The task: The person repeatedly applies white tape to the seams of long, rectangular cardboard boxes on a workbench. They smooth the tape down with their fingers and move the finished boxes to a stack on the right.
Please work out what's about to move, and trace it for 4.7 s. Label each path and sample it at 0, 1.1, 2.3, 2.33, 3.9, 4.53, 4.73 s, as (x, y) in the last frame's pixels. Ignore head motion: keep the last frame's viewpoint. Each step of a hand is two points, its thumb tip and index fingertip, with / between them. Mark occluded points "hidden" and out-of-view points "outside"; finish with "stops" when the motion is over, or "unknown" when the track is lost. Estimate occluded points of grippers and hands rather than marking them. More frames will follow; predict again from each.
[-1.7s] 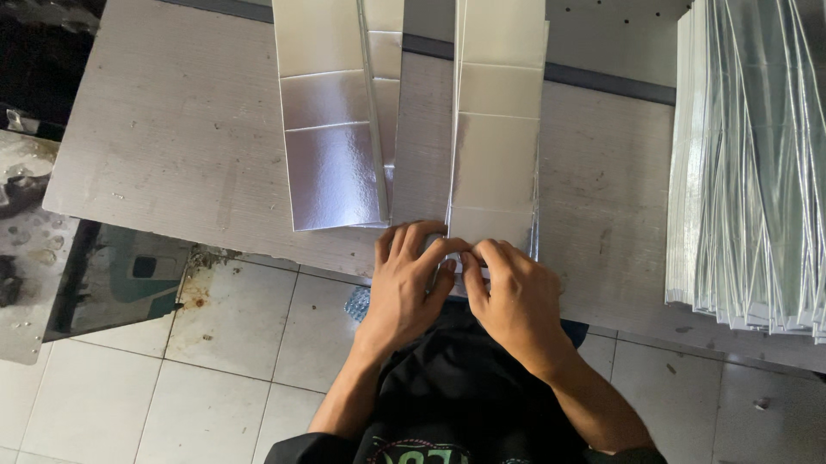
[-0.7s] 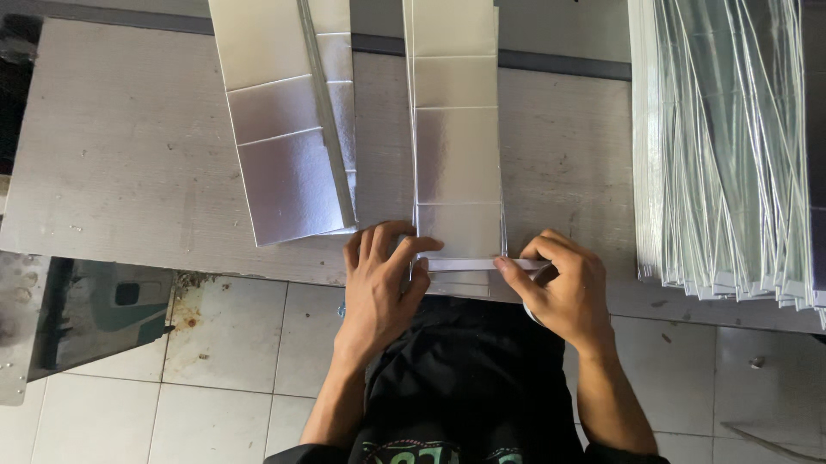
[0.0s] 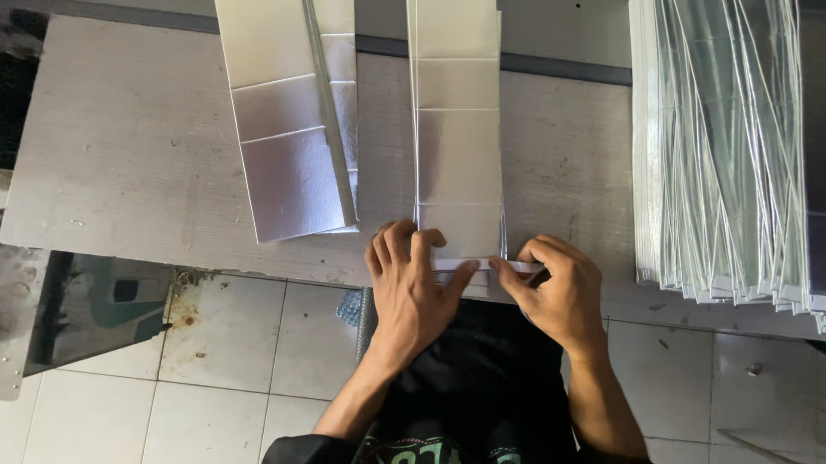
roll of white tape: (539, 281) (534, 304) (543, 322) (545, 321) hidden (494, 306) (483, 300)
flat silver cardboard box: (458, 115) (458, 115) (468, 136) (462, 144) outside stops
left hand: (466, 264)/(439, 246) (489, 261)/(501, 208) (473, 288)/(460, 238) (459, 283)/(447, 236) (444, 252)/(435, 218) (446, 281)/(438, 234) (438, 282)/(441, 243)
right hand: (492, 261)/(526, 279) (513, 263)/(525, 293) (533, 266)/(558, 269) (538, 266)/(564, 269) unknown

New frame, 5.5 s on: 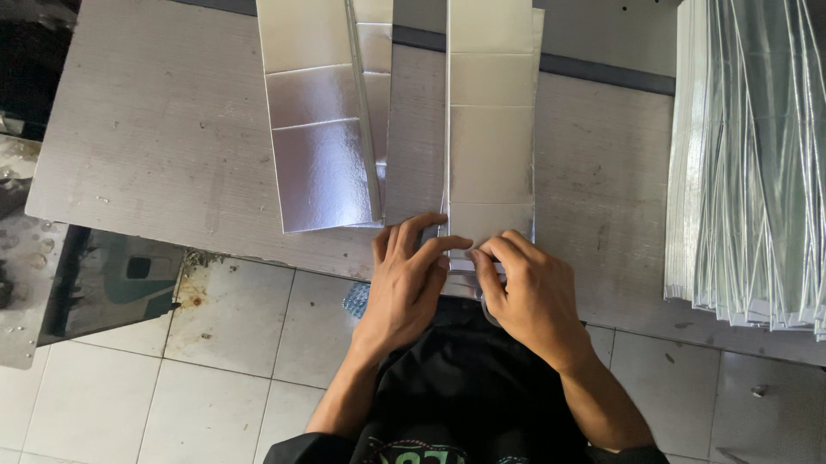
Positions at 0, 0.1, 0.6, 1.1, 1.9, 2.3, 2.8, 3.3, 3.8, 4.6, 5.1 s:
roll of white tape: (496, 304) (496, 305) (529, 302) (562, 299) (564, 304) (567, 303) (570, 310) (600, 329) (584, 334) outside outside
flat silver cardboard box: (492, 111) (492, 111) (492, 111) (492, 111) (492, 111) (505, 114) (503, 116) (503, 116) (507, 116) outside outside
left hand: (441, 263)/(468, 244) (448, 264)/(468, 244) (453, 265)/(466, 246) (452, 264)/(467, 245) (510, 263)/(475, 247) (462, 256)/(474, 250) (529, 261)/(557, 218) (541, 259)/(546, 210) (540, 286)/(550, 236) (500, 275)/(507, 260) (497, 268)/(508, 259)
right hand: (473, 255)/(481, 269) (473, 255)/(482, 269) (494, 266)/(513, 266) (527, 263)/(545, 279) (525, 265)/(546, 279) (531, 260)/(550, 279) (556, 247)/(555, 288) (616, 305)/(589, 315) (562, 286)/(574, 282) outside outside

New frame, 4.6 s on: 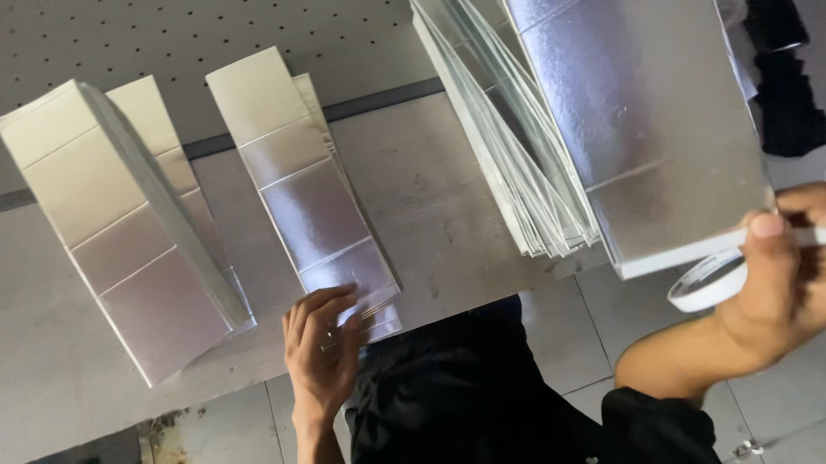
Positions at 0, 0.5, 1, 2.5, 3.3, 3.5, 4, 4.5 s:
roll of white tape: (714, 280) (725, 228) (637, 341) hidden (441, 294) (443, 295) (438, 290) (436, 288)
flat silver cardboard box: (632, 84) (618, 79) (570, 97) stops
left hand: (356, 315)/(354, 300) (354, 310)/(359, 297) (324, 320)/(323, 306) (322, 331)/(315, 314) (319, 328)/(321, 312) (326, 329)/(324, 313) (326, 330)/(323, 312) (333, 318)/(319, 304)
right hand: (761, 219)/(770, 224) (747, 150)/(790, 158) (606, 403)/(591, 346) (331, 320)/(347, 321) (411, 264)/(418, 279) (409, 277)/(421, 284) (394, 288)/(427, 280) (396, 288)/(428, 282)

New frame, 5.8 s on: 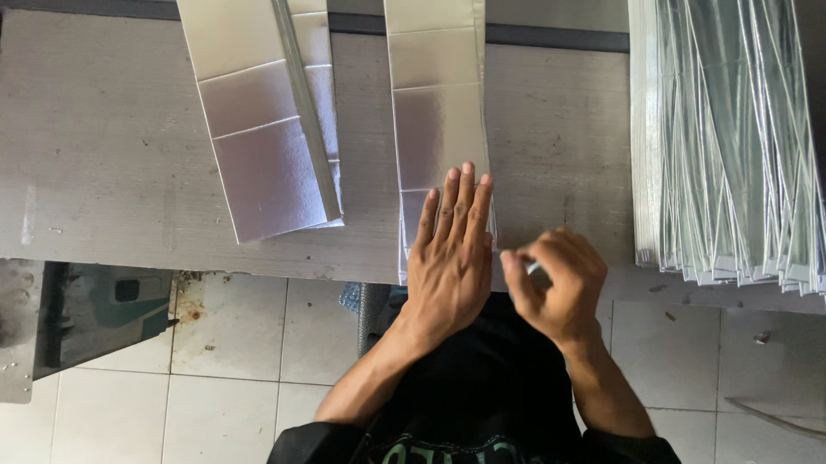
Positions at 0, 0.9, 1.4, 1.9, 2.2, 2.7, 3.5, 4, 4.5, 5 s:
roll of white tape: (533, 269) (575, 338) (560, 333) (483, 326) (478, 320) (475, 303) (475, 301) (480, 300) (488, 305) (528, 340)
flat silver cardboard box: (438, 95) (495, 68) (565, 92) stops
flat silver cardboard box: hidden (454, 93) (454, 93) (433, 89) (430, 99) (434, 106) (435, 108) (436, 109) (437, 117) (438, 116)
left hand: (486, 236)/(486, 177) (574, 228)/(573, 212) (555, 260)/(576, 232) (416, 246)/(399, 196) (444, 288)/(402, 213) (430, 281)/(407, 232) (430, 279)/(408, 240) (429, 280)/(408, 240) (428, 275)/(402, 260) (415, 280)/(412, 249)
right hand: (501, 264)/(515, 274) (600, 335)/(591, 340) (576, 315)/(578, 318) (469, 291)/(490, 271) (454, 308)/(491, 290) (448, 289)/(481, 297) (449, 287)/(483, 301) (452, 286)/(485, 303) (458, 287)/(492, 306) (502, 303)/(508, 314)

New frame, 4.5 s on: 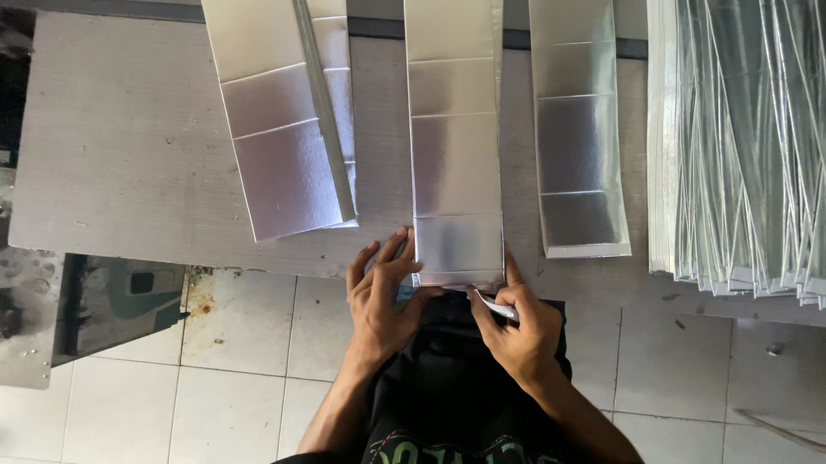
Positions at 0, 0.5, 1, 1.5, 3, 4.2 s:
roll of white tape: (499, 309) (540, 347) hidden hidden (544, 292) (537, 290)
left hand: (441, 278)/(416, 263) (429, 283)/(427, 253) (408, 274)/(425, 254) (406, 272)/(425, 254) (423, 278)/(431, 259) (454, 271)/(441, 262)
right hand: (470, 291)/(504, 311) (515, 309)/(520, 320) (437, 271)/(447, 282) (438, 269)/(449, 280) (501, 274)/(512, 280) (491, 275)/(522, 284)

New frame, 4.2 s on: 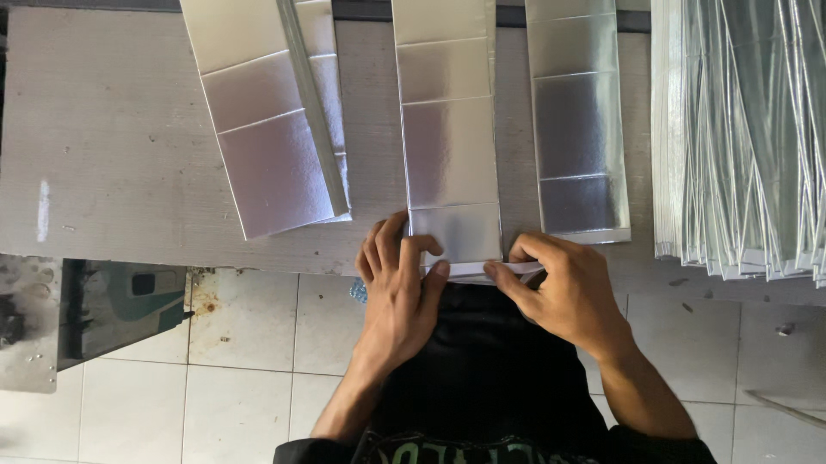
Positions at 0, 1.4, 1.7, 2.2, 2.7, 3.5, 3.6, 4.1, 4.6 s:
roll of white tape: (536, 281) (544, 308) (615, 339) (630, 356) (579, 362) (458, 319) (457, 319) (456, 318) (487, 305)
flat silver cardboard box: (447, 108) (447, 108) (447, 108) (481, 71) (579, 85) (574, 90) stops
left hand: (448, 264)/(436, 256) (502, 258)/(505, 200) (493, 277)/(503, 214) (522, 250)/(543, 206) (602, 269)/(624, 216) (404, 270)/(419, 262) (402, 269)/(418, 261) (409, 270)/(419, 261) (417, 271)/(424, 257)
right hand: (487, 267)/(520, 276) (514, 299)/(538, 315) (656, 352)/(628, 326) (678, 414)/(668, 316) (595, 351)/(566, 342) (427, 267)/(437, 278) (426, 268)/(436, 277) (425, 266)/(437, 273) (452, 268)/(469, 258)

